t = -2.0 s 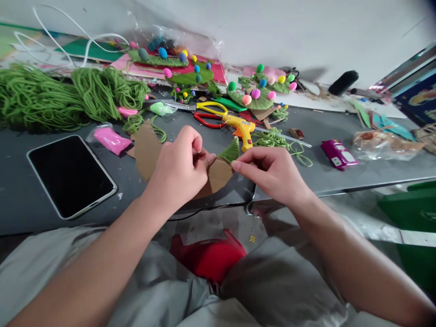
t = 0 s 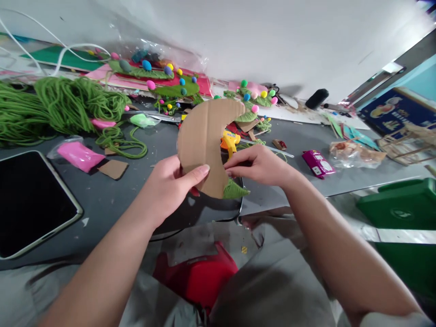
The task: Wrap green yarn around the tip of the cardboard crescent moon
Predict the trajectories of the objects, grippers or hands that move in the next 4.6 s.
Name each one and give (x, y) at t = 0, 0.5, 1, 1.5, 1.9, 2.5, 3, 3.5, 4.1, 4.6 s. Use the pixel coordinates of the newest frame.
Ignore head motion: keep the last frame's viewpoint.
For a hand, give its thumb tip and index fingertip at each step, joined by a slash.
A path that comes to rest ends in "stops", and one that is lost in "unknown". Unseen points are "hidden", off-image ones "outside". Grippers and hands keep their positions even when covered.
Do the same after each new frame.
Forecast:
cardboard crescent moon: (201, 145) (183, 131) (145, 114) (139, 116) (151, 131) (173, 131) (143, 117) (150, 123) (190, 139) (157, 118)
small tangle of green yarn: (259, 144) (277, 154) (256, 153) (254, 153) (255, 152) (258, 153) (261, 153) (259, 155) stops
left hand: (212, 166)/(206, 171) (202, 159)/(190, 169) (184, 146)/(178, 150) (180, 143)/(175, 144) (175, 147)/(176, 149) (194, 158)/(185, 163) (181, 149)/(175, 152) (185, 149)/(180, 152) (207, 167)/(198, 170) (192, 152)/(182, 158)
right hand: (228, 172)/(223, 176) (223, 167)/(220, 172) (212, 178)/(205, 179) (213, 176)/(209, 178) (215, 173)/(211, 178) (219, 158)/(215, 164) (210, 175)/(203, 179) (219, 173)/(213, 181) (223, 162)/(217, 167) (215, 179)/(211, 185)

